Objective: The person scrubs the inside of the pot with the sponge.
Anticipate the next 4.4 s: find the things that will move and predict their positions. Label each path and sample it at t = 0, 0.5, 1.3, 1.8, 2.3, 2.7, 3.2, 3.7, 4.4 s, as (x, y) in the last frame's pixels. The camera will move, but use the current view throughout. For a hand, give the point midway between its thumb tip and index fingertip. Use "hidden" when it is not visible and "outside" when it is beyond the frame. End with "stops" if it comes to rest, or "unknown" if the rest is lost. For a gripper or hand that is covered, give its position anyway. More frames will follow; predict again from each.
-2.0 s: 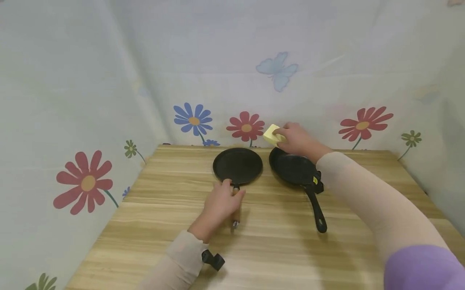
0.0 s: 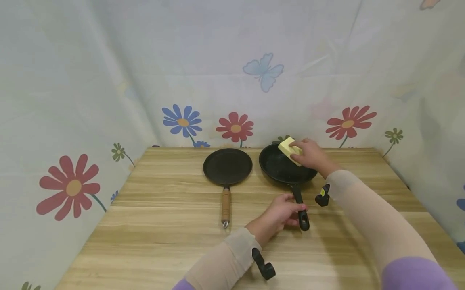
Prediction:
yellow sponge: (290, 150) (279, 153) (278, 154) (274, 152) (271, 152) (271, 152) (266, 158) (267, 167) (279, 176)
right hand: (284, 150) (274, 153) (272, 154) (269, 155) (266, 157) (266, 156) (264, 163) (265, 169) (277, 175)

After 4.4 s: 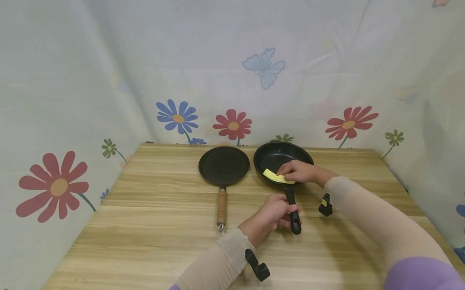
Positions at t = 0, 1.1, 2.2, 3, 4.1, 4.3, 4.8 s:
yellow sponge: (277, 176) (281, 178) (294, 176) (297, 169) (290, 155) (289, 154) (284, 153)
right hand: (275, 176) (277, 178) (292, 175) (296, 169) (288, 155) (286, 154) (281, 152)

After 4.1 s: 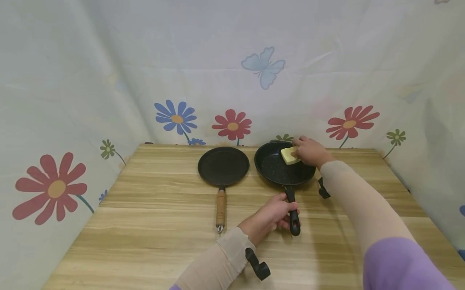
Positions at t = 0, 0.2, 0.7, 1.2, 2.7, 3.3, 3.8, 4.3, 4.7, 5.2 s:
yellow sponge: (291, 155) (289, 155) (284, 153) (279, 152) (272, 155) (275, 150) (284, 151) (283, 156) (280, 157) (272, 158)
right hand: (288, 155) (286, 154) (281, 153) (276, 151) (269, 158) (272, 151) (281, 153) (279, 159) (277, 158) (268, 158)

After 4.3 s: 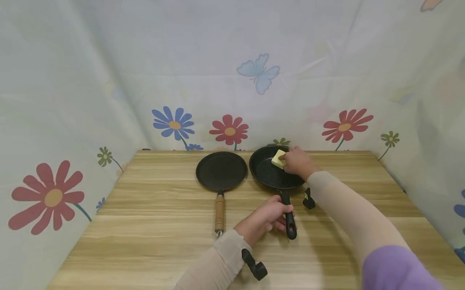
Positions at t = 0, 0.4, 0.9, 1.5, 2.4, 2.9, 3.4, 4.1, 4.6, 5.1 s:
yellow sponge: (280, 160) (278, 160) (270, 162) (264, 166) (276, 180) (280, 179) (278, 178) (277, 162) (281, 162) (288, 167)
right hand: (276, 162) (274, 162) (265, 162) (258, 166) (273, 182) (278, 181) (275, 181) (274, 164) (279, 166) (284, 170)

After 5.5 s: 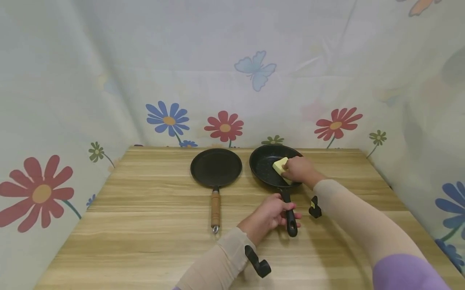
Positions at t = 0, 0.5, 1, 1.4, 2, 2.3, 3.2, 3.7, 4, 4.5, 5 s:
yellow sponge: (281, 168) (273, 170) (266, 174) (269, 165) (270, 164) (270, 173) (271, 160) (267, 172) (265, 166) (271, 160) (272, 173)
right hand: (276, 170) (269, 174) (264, 179) (267, 168) (268, 166) (270, 175) (268, 162) (264, 176) (262, 169) (267, 163) (271, 176)

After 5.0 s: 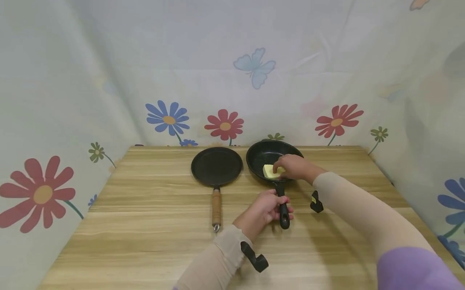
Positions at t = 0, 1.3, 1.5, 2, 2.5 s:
yellow sponge: (272, 172) (293, 139) (308, 140) (321, 149) hidden
left hand: (280, 193) (269, 188) (258, 182) (219, 164) unknown
right hand: (271, 175) (289, 143) (303, 144) (315, 150) unknown

